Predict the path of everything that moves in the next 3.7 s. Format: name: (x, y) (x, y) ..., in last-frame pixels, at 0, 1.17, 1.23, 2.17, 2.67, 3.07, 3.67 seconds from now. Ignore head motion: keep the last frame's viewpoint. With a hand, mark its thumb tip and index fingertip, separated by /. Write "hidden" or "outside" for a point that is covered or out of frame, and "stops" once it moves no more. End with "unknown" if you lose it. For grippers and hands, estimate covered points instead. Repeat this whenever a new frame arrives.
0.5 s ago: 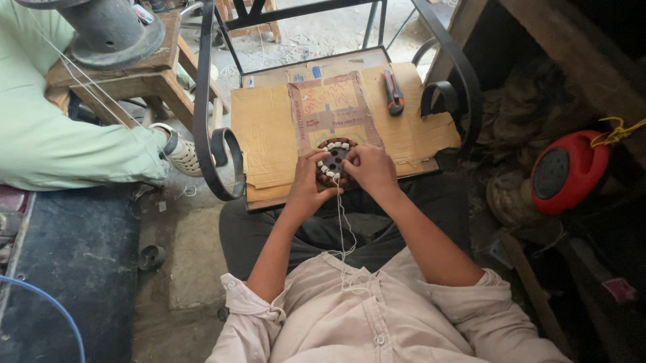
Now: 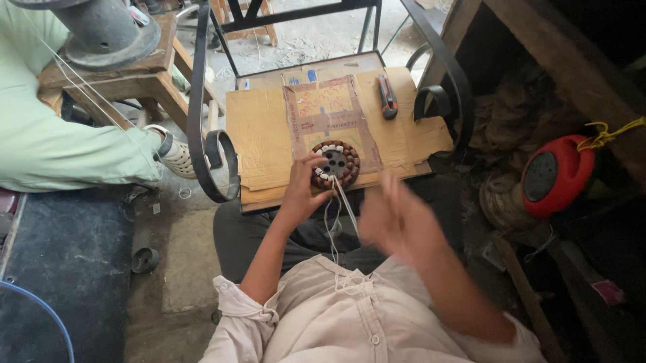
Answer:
white string: (351, 217) (362, 252) (361, 251) (366, 235) (362, 242) (354, 261) (471, 268)
left hand: (334, 194)/(325, 161) (338, 195)/(353, 200) (345, 188)/(356, 191) (370, 238)/(371, 249) (349, 248)/(355, 248) (326, 188)/(321, 180) (329, 185)/(326, 182)

